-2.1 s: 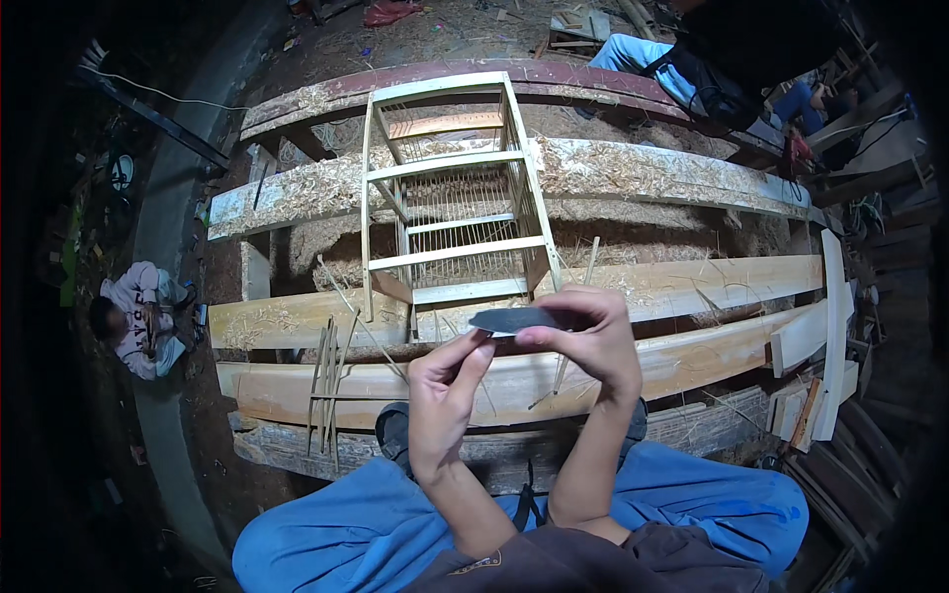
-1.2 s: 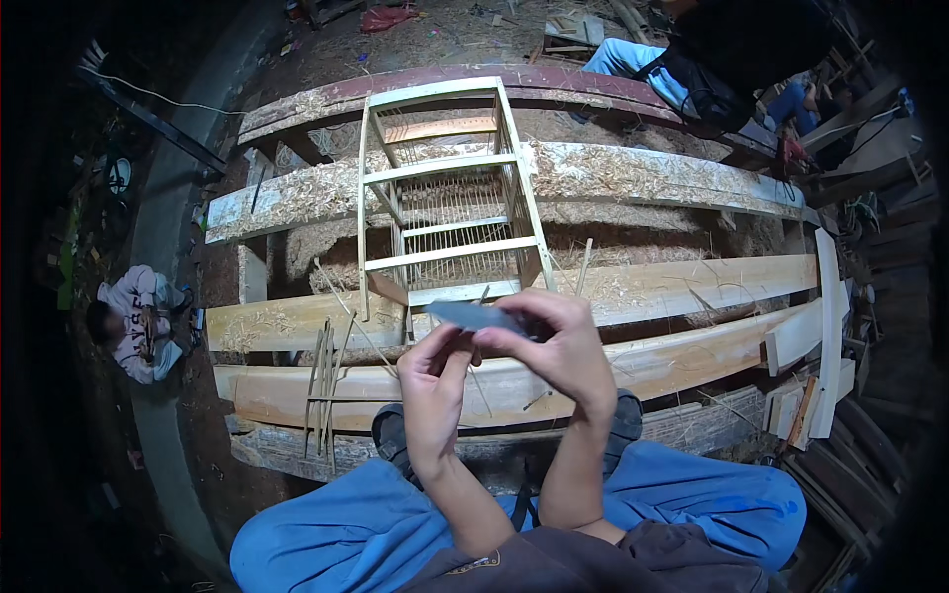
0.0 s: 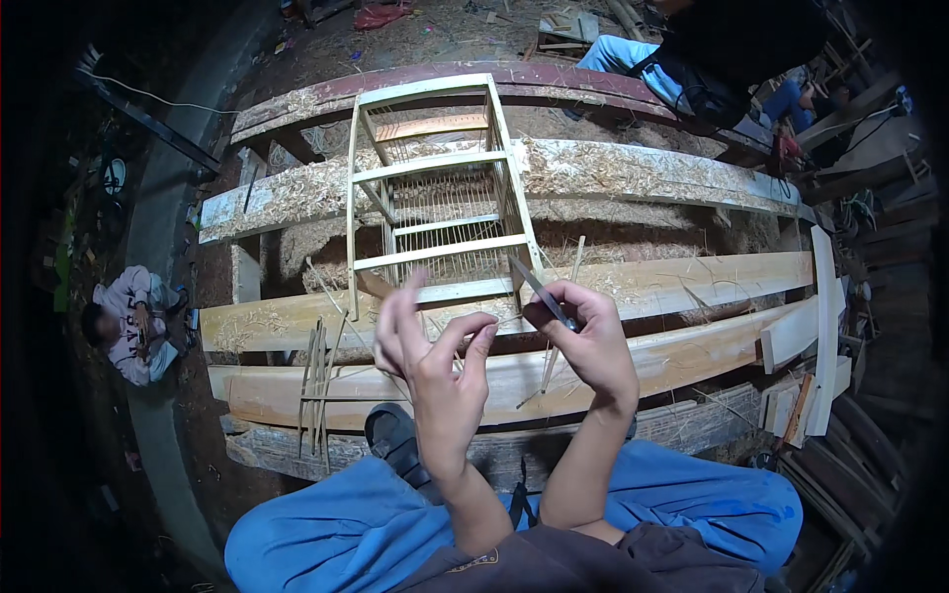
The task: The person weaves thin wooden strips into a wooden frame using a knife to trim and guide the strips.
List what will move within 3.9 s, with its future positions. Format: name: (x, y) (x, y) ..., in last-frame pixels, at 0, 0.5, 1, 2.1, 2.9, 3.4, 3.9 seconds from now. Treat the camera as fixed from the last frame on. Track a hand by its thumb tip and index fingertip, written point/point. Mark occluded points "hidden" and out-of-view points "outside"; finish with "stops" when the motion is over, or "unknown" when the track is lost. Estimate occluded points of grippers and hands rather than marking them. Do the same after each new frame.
knife with blue-grey blade: (549, 301) (540, 285) (523, 273) (511, 338) (507, 307) (516, 290) (507, 347)
long thin wooden strip: (507, 322) (501, 296) (436, 264) (538, 209) (494, 195) (509, 185) (530, 196)
left hand: (484, 333)/(481, 324) (499, 304)/(480, 279) (456, 306)/(476, 304) (499, 350)/(498, 330) (502, 332)/(515, 331) (498, 334)/(516, 331) (490, 348)/(500, 346)
right hand: (526, 321)/(525, 308) (516, 305)/(507, 305) (508, 301)/(507, 275) (500, 358)/(500, 317) (499, 318)/(497, 301) (511, 308)/(504, 297) (502, 365)/(521, 336)

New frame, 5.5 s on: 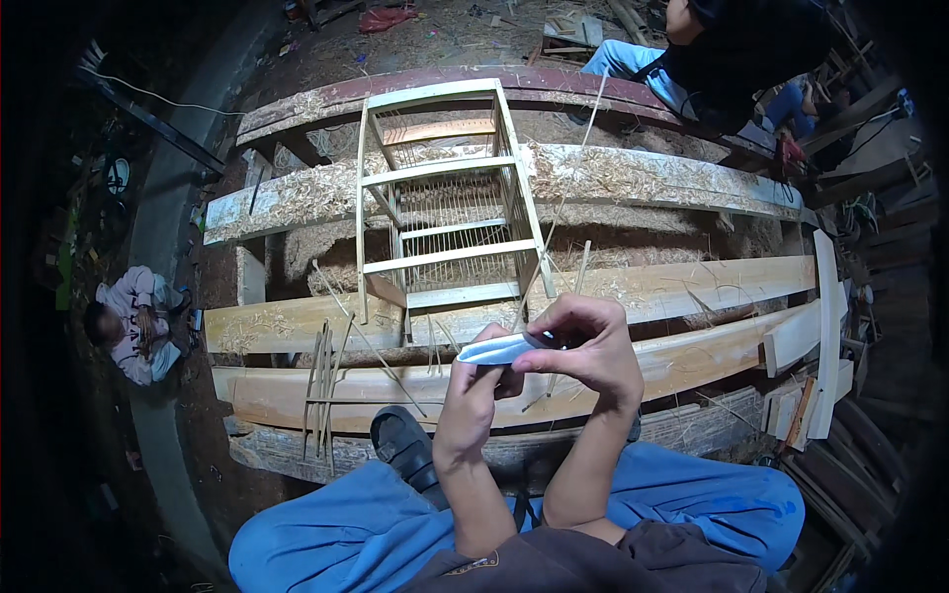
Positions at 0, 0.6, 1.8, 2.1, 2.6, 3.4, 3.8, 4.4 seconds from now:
knife with blue-grey blade: (522, 347) (549, 309) (521, 323) (504, 349) (614, 265) (511, 359) (618, 254) (505, 345)
long thin wooden strip: (555, 219) (520, 205) (533, 201) (552, 212) (509, 294) (556, 218) (531, 294) (537, 224)
left hand: (506, 345)/(510, 362) (470, 331)/(476, 363) (481, 333)/(494, 348) (494, 353)/(503, 353) (484, 346)/(493, 371) (503, 362)/(510, 367) (491, 360)/(496, 383) (497, 352)/(504, 345)
right hand: (517, 362)/(532, 339) (549, 323)/(564, 311) (524, 332)/(538, 321) (495, 365)/(511, 339) (606, 276)/(621, 279) (507, 378)/(516, 348) (601, 269)/(611, 266) (500, 363)/(509, 343)

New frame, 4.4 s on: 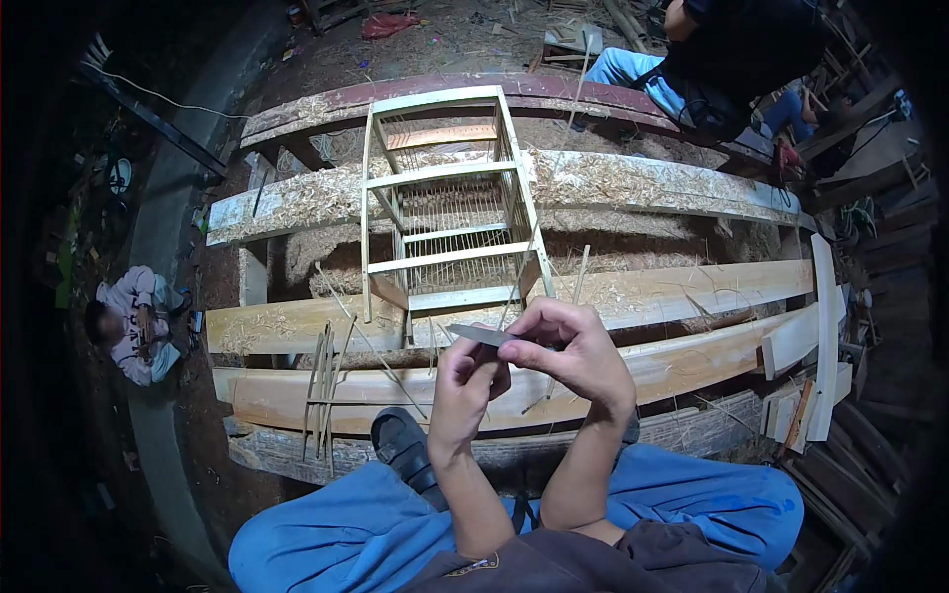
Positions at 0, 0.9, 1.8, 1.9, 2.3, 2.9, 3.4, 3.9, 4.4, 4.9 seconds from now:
knife with blue-grey blade: (507, 342) (513, 340) (538, 308) (542, 304) (542, 310) (518, 337) (537, 350) (559, 300) (588, 254) (549, 260)
long thin wooden strip: (540, 225) (538, 218) (561, 219) (564, 209) (571, 199) (559, 203) (607, 241) (563, 230) (565, 264) (549, 238)
left hand: (500, 349)/(506, 343) (495, 355)/(504, 358) (514, 352)/(518, 364) (518, 351)/(524, 356) (522, 340)/(528, 322) (515, 352)/(511, 312) (512, 360)/(523, 333) (503, 358)/(514, 333) (476, 364)/(491, 345) (465, 349)/(474, 340)
right hand: (502, 360)/(512, 340) (503, 359)/(512, 328) (528, 318)/(527, 299) (530, 318)/(529, 300) (531, 323)/(528, 303) (510, 363)/(509, 302) (527, 372)/(524, 317) (549, 310)/(557, 266) (574, 264)/(589, 232) (534, 273)/(543, 232)

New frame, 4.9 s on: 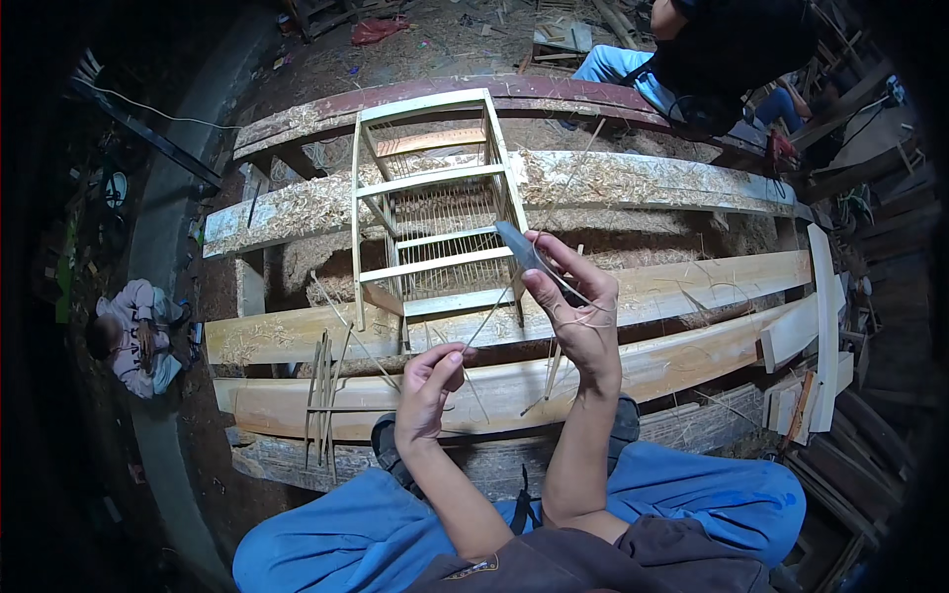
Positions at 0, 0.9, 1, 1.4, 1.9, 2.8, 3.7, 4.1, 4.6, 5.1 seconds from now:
knife with blue-grey blade: (535, 264) (589, 240) (562, 262) (482, 335) (614, 245) (577, 301) (568, 306) stops
long thin wooden strip: (537, 240) (450, 296) (463, 277) (485, 297) (509, 323) (552, 238) (487, 275) (483, 316) (517, 271) (552, 280)
wooden cage frame with thin bars: (439, 211) (439, 211) (439, 211) (439, 211) (439, 211) (439, 211) (439, 211) (439, 211) (441, 220) (436, 273)
left hand: (457, 354)/(466, 345) (442, 340)/(445, 322) (452, 338)/(456, 317) (473, 352)/(476, 324) (475, 368)/(485, 343) (532, 315)/(539, 312) (477, 331)/(490, 328) (389, 313)/(386, 293) (389, 273)/(357, 253) (358, 267)/(378, 272)
right hand: (521, 277)/(529, 236) (576, 256)/(581, 229) (556, 278)/(558, 248) (478, 358)/(475, 323) (599, 264)/(600, 251) (574, 309)/(585, 285) (468, 268)/(465, 268) (459, 259)/(465, 260) (484, 255)/(496, 246) (513, 263)/(523, 262)

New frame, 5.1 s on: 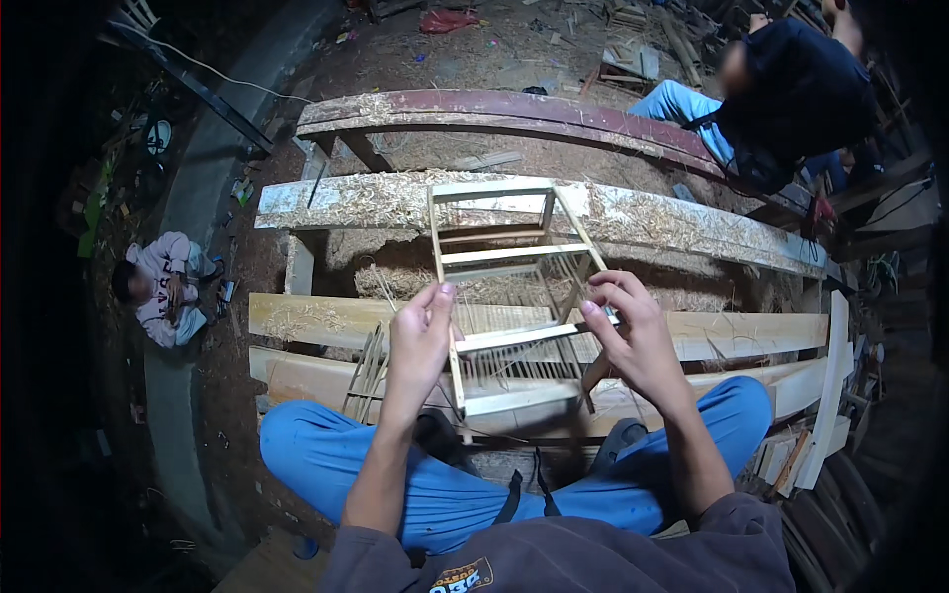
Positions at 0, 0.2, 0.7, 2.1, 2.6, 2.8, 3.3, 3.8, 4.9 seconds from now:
long thin wooden strip: (614, 329) (591, 322) (661, 251) (638, 280) (621, 274) (626, 256) (661, 249) (656, 243) (570, 279)
wooden cage frame with thin bars: (512, 301) (499, 300) (535, 316) (529, 231) (526, 222) (521, 212) (523, 188) (505, 242) (498, 303)
left hand: (444, 286)/(457, 290) (430, 261)/(451, 258) (416, 248)/(437, 247) (467, 324)/(430, 226) (448, 288)/(394, 229) (430, 257)/(430, 241) (430, 233)/(419, 223) (424, 247)/(441, 268) (555, 292)/(551, 284)
right hand: (586, 311)/(592, 309) (577, 308)/(583, 305) (658, 254)/(639, 266) (645, 257)/(635, 267) (622, 254)/(613, 268) (618, 273)/(612, 281) (640, 282)/(636, 288) (646, 250)/(632, 257) (567, 272)/(556, 285)

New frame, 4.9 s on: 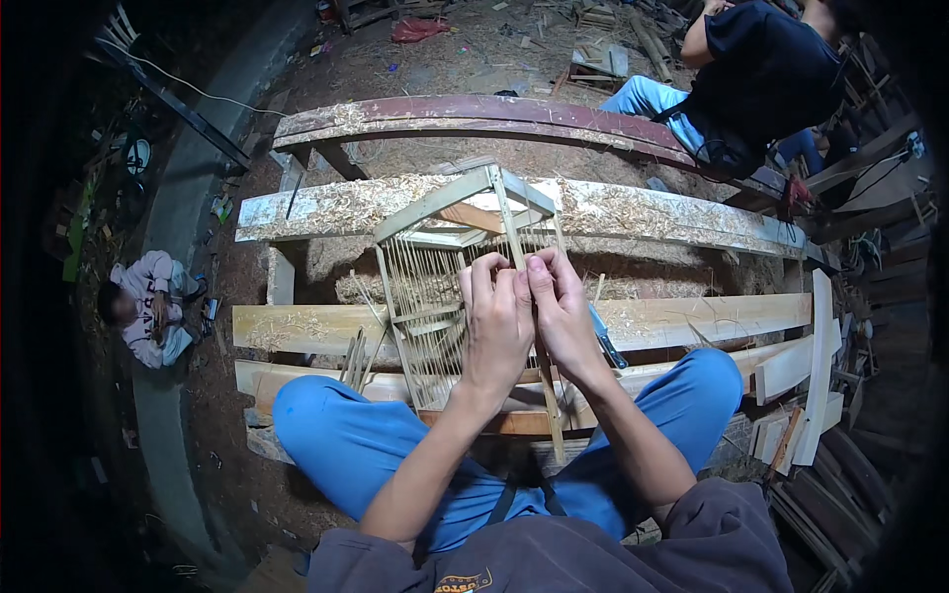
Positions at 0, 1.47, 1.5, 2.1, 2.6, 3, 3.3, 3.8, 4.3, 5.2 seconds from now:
long thin wooden strip: (540, 267) (598, 244) (598, 245) (597, 251) (664, 272) (707, 227) (707, 256) (701, 260) (700, 252) (678, 244)
wooden cage frame with thin bars: (472, 296) (492, 257) (492, 257) (496, 258) (525, 260) (534, 258) (538, 268) (555, 266) (559, 267) (566, 266)
left hand: (526, 280)/(522, 273) (416, 257)/(398, 233) (417, 258)/(397, 235) (460, 283)/(417, 245) (484, 295)/(423, 250) (495, 301)/(435, 248) (501, 309)/(440, 253) (510, 305)/(451, 250) (517, 313)/(458, 252) (526, 321)/(471, 258)
right hand: (536, 260)/(527, 273) (595, 238)/(591, 239) (594, 241)/(591, 241) (594, 265)/(597, 260) (617, 292)/(611, 276) (582, 301)/(577, 291) (589, 311)/(584, 302) (603, 315)/(593, 307) (603, 312)/(587, 311) (585, 320)/(574, 317)

